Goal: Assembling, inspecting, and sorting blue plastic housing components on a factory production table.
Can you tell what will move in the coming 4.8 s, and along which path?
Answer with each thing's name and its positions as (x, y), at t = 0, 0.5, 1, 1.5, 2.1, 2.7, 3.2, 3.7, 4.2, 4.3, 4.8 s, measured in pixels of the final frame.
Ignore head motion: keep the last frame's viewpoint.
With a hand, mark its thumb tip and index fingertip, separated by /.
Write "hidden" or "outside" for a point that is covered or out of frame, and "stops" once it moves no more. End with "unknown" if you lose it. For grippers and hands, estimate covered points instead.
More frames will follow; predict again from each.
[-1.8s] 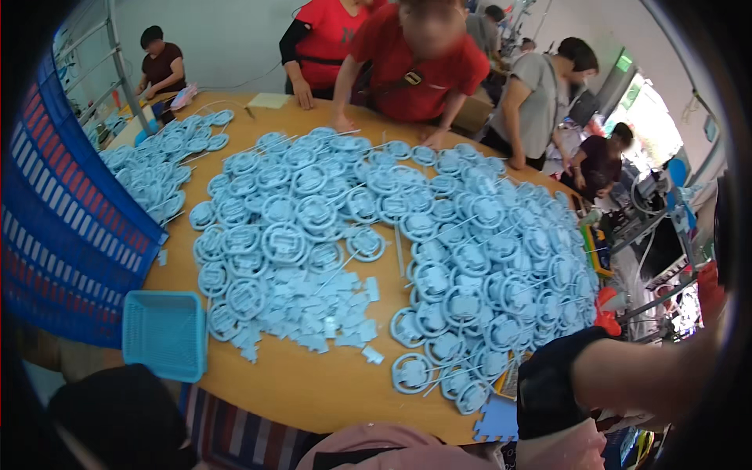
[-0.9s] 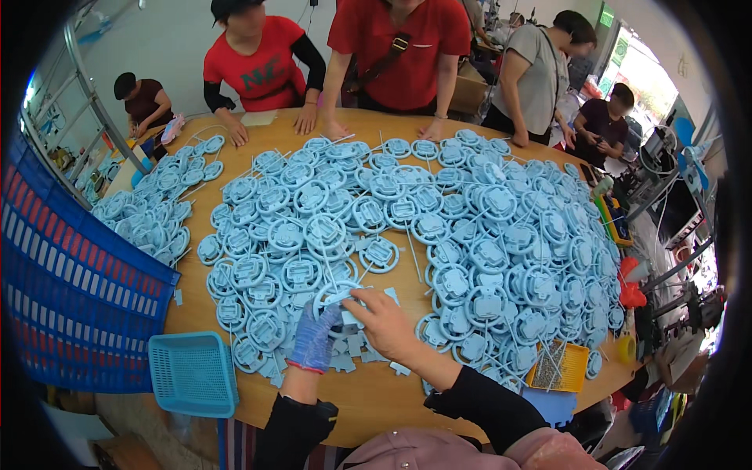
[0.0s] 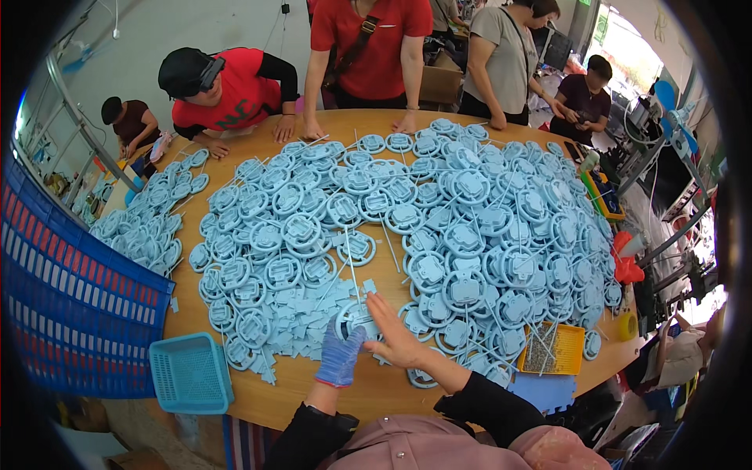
blue ring housing with stem: (355, 322) (378, 309) hidden hidden hidden hidden hidden hidden hidden hidden hidden
blue ring housing with stem: (301, 231) (301, 231) (301, 230) (313, 245) (333, 297) (341, 302) (423, 264) hidden hidden hidden hidden
blue ring housing with stem: (355, 248) (355, 248) (355, 248) (355, 248) (355, 248) (355, 248) (355, 248) (360, 306) (328, 350) (326, 346) (341, 317)
small flat blue cover: hidden hidden (371, 286) (372, 299) (344, 294) (345, 300) (425, 264) hidden hidden hidden hidden
small flat blue cover: hidden hidden hidden hidden hidden hidden hidden hidden (395, 288) (388, 290) (344, 305)
left hand: (360, 329)/(351, 314) (376, 316)/(369, 299) (299, 228)/(274, 221) (323, 258)/(310, 243) (346, 302)/(331, 291) (347, 312)/(333, 294) (378, 288)/(365, 273) (338, 295)/(338, 286) (330, 348)/(324, 334) (327, 346)/(323, 332) (338, 314)/(338, 303)
right hand: (367, 339)/(372, 299) (398, 314)/(398, 314) (378, 293)/(383, 277) (375, 309)/(378, 294) (348, 303)/(348, 288) (361, 301)/(365, 297) (435, 276)/(434, 271) (360, 327)/(366, 281) (371, 323)/(366, 298) (387, 299)/(384, 285) (360, 308)/(357, 303)

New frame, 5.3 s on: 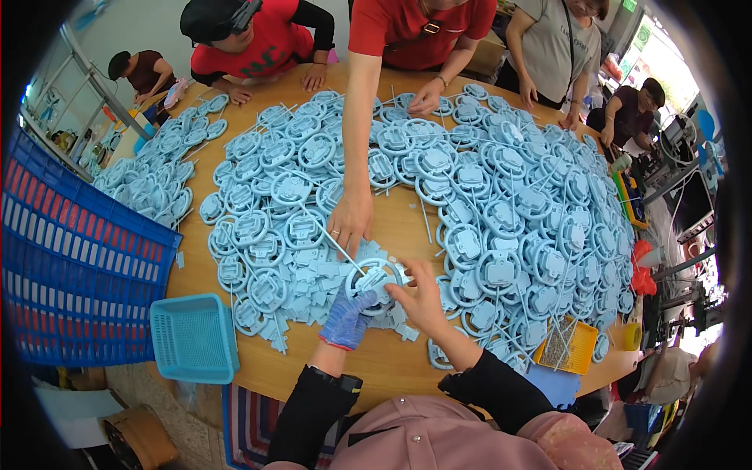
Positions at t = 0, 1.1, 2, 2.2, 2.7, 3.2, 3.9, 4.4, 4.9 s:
blue ring housing with stem: (374, 286) (404, 271) hidden hidden hidden hidden hidden hidden hidden
blue ring housing with stem: (267, 289) (267, 289) (335, 274) (343, 271) (383, 277) hidden hidden hidden hidden
blue ring housing with stem: hidden hidden (249, 229) (249, 229) (249, 229) (251, 248) (253, 272) (366, 298) (393, 295)
small flat blue cover: (372, 280) (403, 268) hidden hidden hidden hidden hidden hidden hidden
small flat blue cover: hidden hidden (343, 274) (349, 265) (380, 274) hidden hidden hidden hidden
left hand: (374, 292)/(369, 269) (357, 307)/(337, 289) (328, 268)/(321, 260) (348, 276)/(343, 258) (390, 297)/(364, 264) (312, 207)/(291, 173) (266, 280)/(265, 264) (346, 295)/(366, 284) (375, 298)/(378, 280)
right hand: (389, 286)/(394, 266) (419, 272)/(425, 264) (371, 274)/(360, 265) (374, 284)/(362, 271) (392, 276)/(392, 262) (459, 263)/(459, 247) (382, 256)/(384, 244) (410, 290)/(407, 280) (419, 307)/(412, 298)

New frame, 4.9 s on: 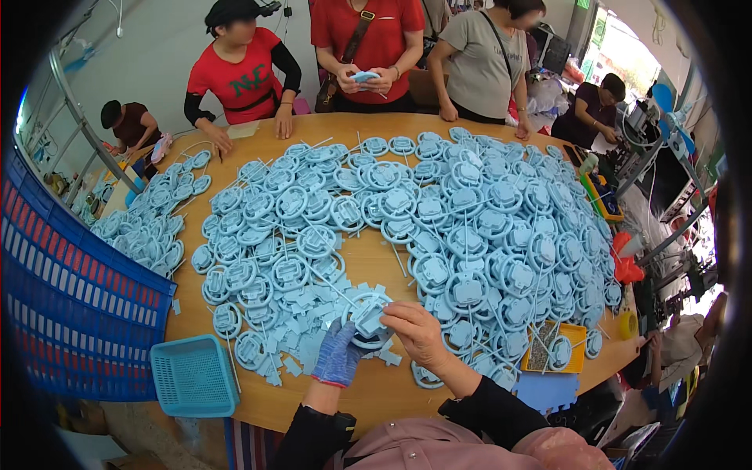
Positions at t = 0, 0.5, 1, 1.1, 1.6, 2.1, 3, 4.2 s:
blue ring housing with stem: (370, 321) (379, 313) (503, 245) (525, 223) hidden hidden hidden hidden
blue ring housing with stem: (316, 241) (316, 241) (316, 241) (316, 241) (319, 244) (336, 284) (354, 296) (364, 292)
small flat blue cover: (372, 316) (383, 311) (503, 244) (525, 222) hidden hidden hidden hidden
small flat blue cover: hidden hidden hidden hidden hidden (368, 287) (382, 295) (365, 291)
left hand: (353, 324)/(356, 309) (387, 323)/(374, 301) (411, 306)/(395, 287) (381, 298)/(364, 282) (319, 241)/(296, 243) (344, 284)/(327, 277) (353, 300)/(342, 288) (373, 300)/(351, 284)
right hand: (394, 328)/(384, 319) (395, 312)/(395, 298) (497, 265)/(491, 259) (473, 265)/(468, 258) (374, 308)/(371, 292) (376, 288)/(375, 281) (386, 292)/(388, 289) (371, 292)/(373, 291)

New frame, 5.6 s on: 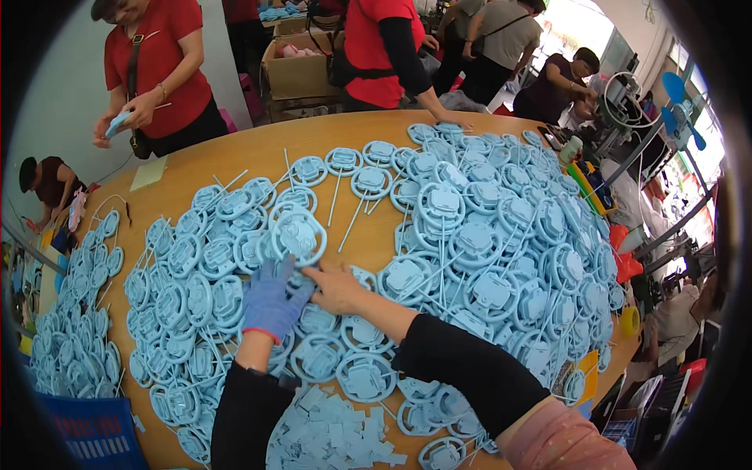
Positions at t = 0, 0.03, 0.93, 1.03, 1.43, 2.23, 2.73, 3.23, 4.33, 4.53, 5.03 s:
blue ring housing with stem: hidden hidden (356, 307) (409, 270) hidden hidden hidden hidden hidden hidden hidden
blue ring housing with stem: hidden hidden (378, 388) (378, 388) (392, 431) hidden hidden hidden hidden hidden hidden
blue ring housing with stem: hidden hidden hidden hidden (321, 418) (301, 444) (302, 433) (315, 468) (337, 463) (348, 458) (531, 329)
small flat blue cover: hidden hidden hidden hidden hidden hidden (323, 438) (312, 467) (336, 457) (347, 454) (531, 327)
left hand: (310, 289)/(290, 252) (308, 299)/(288, 261) (357, 413)/(338, 384) (367, 419)/(347, 388) (421, 412)/(397, 380) (320, 455)/(292, 455) (306, 443)/(280, 444) (315, 465)/(299, 450) (341, 469)/(314, 451) (361, 466)/(329, 447) (350, 409)/(320, 378)
right hand: (316, 286)/(317, 259) (314, 292)/(312, 265) (367, 309)/(359, 281) (407, 276)/(410, 246) (397, 388)/(402, 357) (347, 432)/(346, 420) (330, 444)/(329, 431) (342, 468)/outside (349, 463)/(342, 438) (358, 459)/(355, 437) (423, 437)/(413, 415)

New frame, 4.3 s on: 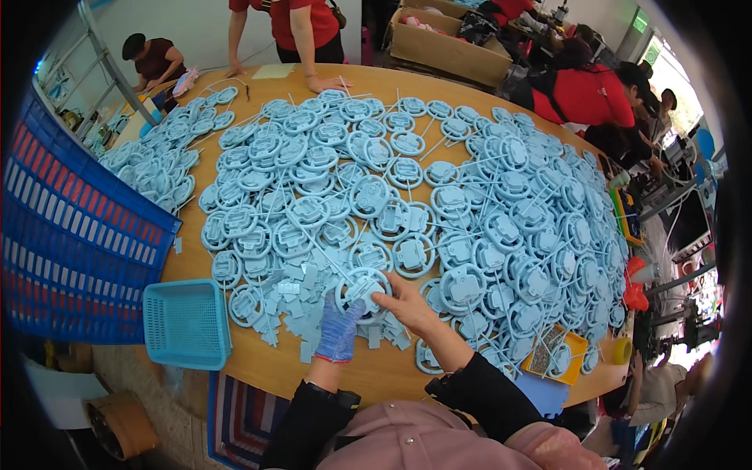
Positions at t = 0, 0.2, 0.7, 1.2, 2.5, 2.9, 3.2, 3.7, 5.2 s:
blue ring housing with stem: (362, 294) (373, 294) (537, 221) hidden hidden hidden hidden hidden hidden
blue ring housing with stem: (369, 257) (369, 257) (372, 260) (290, 269) (363, 291) (494, 232) hidden hidden hidden
blue ring housing with stem: hidden hidden hidden hidden hidden hidden (295, 215) (290, 249) (340, 292)
small flat blue cover: (363, 290) (373, 293) (537, 221) hidden hidden hidden hidden hidden hidden
small flat blue cover: hidden hidden hidden (388, 310) (363, 288) (495, 233) hidden hidden hidden
small flat blue cover: hidden hidden hidden hidden hidden hidden hidden (373, 296) (343, 287)
left hand: (363, 301)/(346, 284) (380, 304)/(360, 284) (386, 267)/(376, 231) (291, 265)/(282, 255) (365, 300)/(345, 279) (351, 239)/(319, 207) (322, 210)/(292, 185) (315, 268)/(297, 243) (341, 303)/(325, 278)
right hand: (373, 295)/(375, 277) (380, 298)/(383, 286) (438, 293)/(436, 277) (389, 320)/(390, 297) (373, 293)/(372, 283) (493, 258)/(484, 249) (380, 295)/(381, 277) (369, 299)/(374, 293) (353, 290)/(361, 278)

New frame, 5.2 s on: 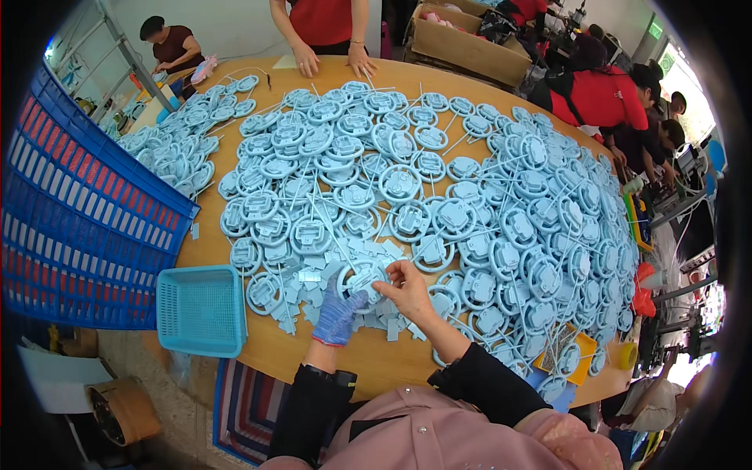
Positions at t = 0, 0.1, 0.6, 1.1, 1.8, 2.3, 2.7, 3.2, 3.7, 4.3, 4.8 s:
blue ring housing with stem: (362, 282) (362, 282) (394, 274) (474, 280) (539, 228) hidden hidden hidden hidden hidden hidden
blue ring housing with stem: (310, 234) (310, 234) (310, 234) (310, 234) (310, 234) (317, 235) (305, 249) (342, 268) (377, 277) (410, 285) (433, 285)
small flat blue cover: (365, 277) (364, 279) (396, 270) (474, 279) (539, 228) hidden hidden hidden hidden hidden hidden
small flat blue cover: hidden hidden hidden hidden hidden hidden hidden (374, 263) (378, 271) (411, 284) (434, 284)
left hand: (363, 293)/(348, 267) (363, 296)/(348, 268) (398, 277)/(386, 260) (472, 274)/(472, 264) (347, 241)/(318, 226) (327, 232)/(301, 209) (300, 250)/(295, 233) (329, 263)/(330, 255) (374, 282)/(366, 263) (413, 296)/(409, 274) (436, 297)/(416, 272)
right hand: (376, 280)/(383, 268) (376, 281)/(384, 264) (407, 273)/(410, 269) (487, 280)/(485, 271) (514, 253)/(508, 246) (385, 250)/(386, 235) (401, 254)/(400, 250) (385, 274)/(380, 262) (391, 283)/(388, 262) (422, 298)/(419, 284) (440, 294)/(439, 288)

